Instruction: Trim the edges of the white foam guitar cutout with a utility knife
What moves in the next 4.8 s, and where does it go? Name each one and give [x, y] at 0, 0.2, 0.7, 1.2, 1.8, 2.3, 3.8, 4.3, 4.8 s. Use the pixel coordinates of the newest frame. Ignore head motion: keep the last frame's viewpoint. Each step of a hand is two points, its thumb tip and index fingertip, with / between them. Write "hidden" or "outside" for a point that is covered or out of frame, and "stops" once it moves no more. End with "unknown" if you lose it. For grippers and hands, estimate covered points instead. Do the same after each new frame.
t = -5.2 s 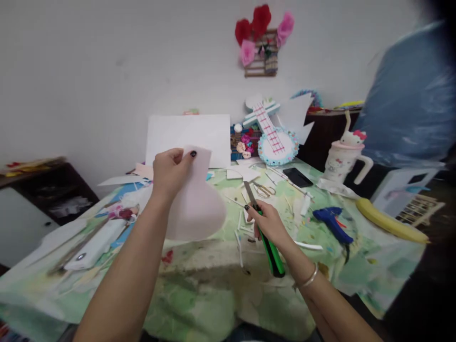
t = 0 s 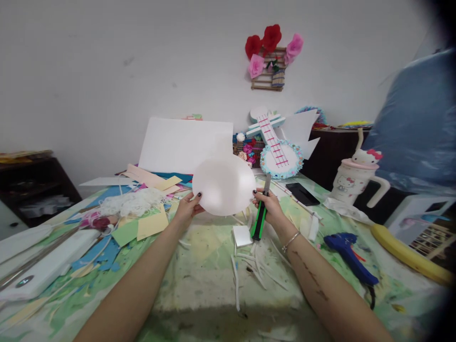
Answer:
white foam guitar cutout: [224, 183] [224, 181] [224, 179] [224, 179] [211, 197] [208, 237] outside outside outside
green and black utility knife: [261, 212] [262, 212] [262, 211] [262, 211] [257, 210] [253, 227] hidden hidden hidden
left hand: [202, 194]/[203, 191] [203, 195]/[203, 192] [203, 195]/[203, 193] [203, 196]/[202, 193] [192, 185]/[184, 178] [190, 174]/[184, 198] [189, 252]/[186, 287] [190, 253]/[190, 289] [188, 255]/[183, 292]

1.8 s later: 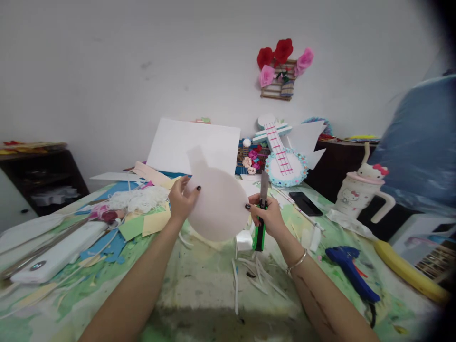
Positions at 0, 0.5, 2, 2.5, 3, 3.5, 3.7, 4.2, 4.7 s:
white foam guitar cutout: [217, 199] [212, 239] outside outside outside outside outside outside outside
green and black utility knife: [261, 217] [259, 232] hidden hidden outside hidden outside outside outside
left hand: [198, 186]/[191, 179] [199, 177]/[191, 199] [195, 251]/[190, 285] [196, 253]/[194, 288] [194, 255]/[187, 290] [200, 254]/[187, 291] [200, 254]/[191, 291] [204, 256]/[187, 294] [206, 256]/[194, 292]
right hand: [246, 205]/[248, 204] [258, 234]/[241, 235] unknown

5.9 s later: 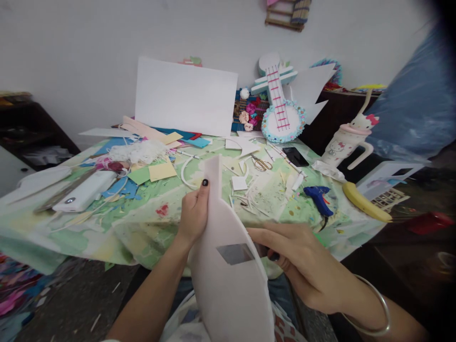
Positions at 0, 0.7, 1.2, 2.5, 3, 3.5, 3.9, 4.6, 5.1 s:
white foam guitar cutout: [227, 268] [230, 268] [231, 265] [232, 264] [233, 263] [235, 263] [234, 263] [235, 261] [237, 262]
green and black utility knife: [265, 251] [260, 247] [263, 240] [259, 229] [258, 226] [260, 224] [258, 222] [260, 219] [260, 219]
left hand: [208, 182]/[202, 205] [212, 180]/[207, 204] [210, 182]/[207, 205] [215, 182]/[208, 205] [216, 181]/[211, 206] [221, 181]/[216, 204] [221, 180]/[215, 203] [222, 179]/[216, 204] [225, 182]/[219, 206]
right hand: [269, 261]/[242, 241] [270, 255]/[244, 244] [275, 248]/[242, 236] [269, 238]/[237, 220] [270, 236]/[237, 214] [264, 231]/[242, 221] [264, 228]/[241, 221] [265, 221]/[239, 207] [265, 227]/[238, 210]

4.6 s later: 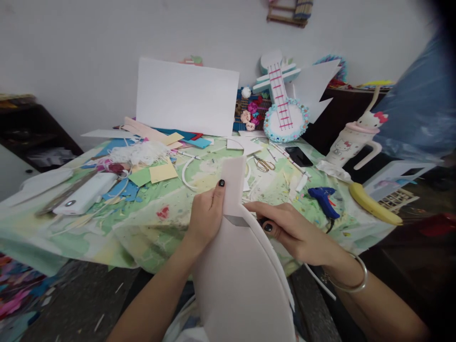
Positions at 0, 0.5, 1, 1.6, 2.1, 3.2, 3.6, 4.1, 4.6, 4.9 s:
white foam guitar cutout: [238, 270] [240, 271] [240, 270] [241, 269] [242, 269] [230, 257] [216, 193] [234, 218] [240, 219] [240, 218]
green and black utility knife: [264, 224] [264, 225] [263, 221] [264, 220] [267, 219] [281, 233] [316, 219] [269, 211] [256, 235] [255, 237]
left hand: [224, 182]/[218, 208] [227, 185]/[220, 210] [227, 184]/[222, 209] [229, 185]/[226, 206] [229, 185]/[227, 206] [215, 174]/[209, 198] [174, 142]/[175, 168] [217, 229]/[229, 218] [234, 242]/[241, 231] [235, 246]/[242, 234]
right hand: [269, 227]/[242, 212] [270, 233]/[240, 215] [267, 225]/[241, 212] [264, 222]/[241, 209] [267, 221]/[245, 208] [284, 235]/[262, 219] [316, 208]/[291, 200] [268, 208]/[249, 211] [257, 238]/[251, 247] [256, 240]/[253, 251]

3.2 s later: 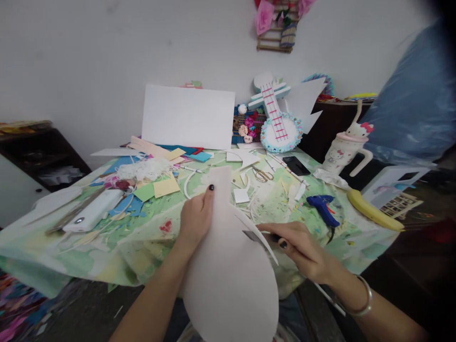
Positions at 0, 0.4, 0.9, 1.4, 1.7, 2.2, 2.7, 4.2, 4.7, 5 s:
white foam guitar cutout: [230, 268] [215, 205] [232, 228] [239, 229] [240, 228] [239, 229] [239, 226] [210, 157] [219, 167] [221, 165]
green and black utility knife: [277, 241] [309, 226] [264, 221] [254, 244] [253, 247] [253, 248] [256, 247] [261, 171] [258, 175] [258, 173]
left hand: [214, 188]/[209, 210] [177, 161]/[177, 184] [217, 240]/[227, 229] [234, 253]/[240, 242] [235, 257]/[242, 244] [234, 257]/[242, 243] [235, 257]/[241, 239] [201, 144]/[196, 142] [195, 150]/[197, 151] [204, 158]/[205, 159]
right hand: [280, 243]/[259, 229] [308, 215]/[286, 209] [263, 217]/[247, 221] [255, 247]/[251, 257] [254, 249]/[253, 261] [254, 249]/[260, 264] [257, 250]/[249, 255] [247, 152]/[246, 156] [244, 161]/[250, 163] [247, 159]/[251, 162]

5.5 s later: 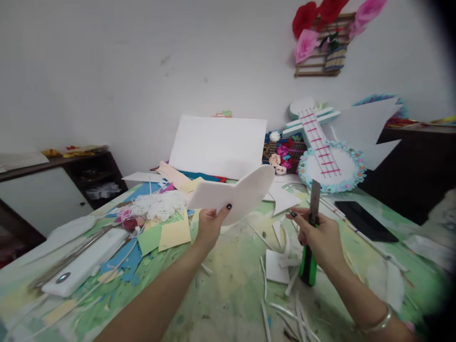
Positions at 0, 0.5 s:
white foam guitar cutout: [239, 195] [259, 197]
green and black utility knife: [311, 237] [309, 253]
left hand: [231, 206]/[229, 208] [242, 219]/[243, 199]
right hand: [289, 212]/[290, 212] [282, 233]/[290, 241]

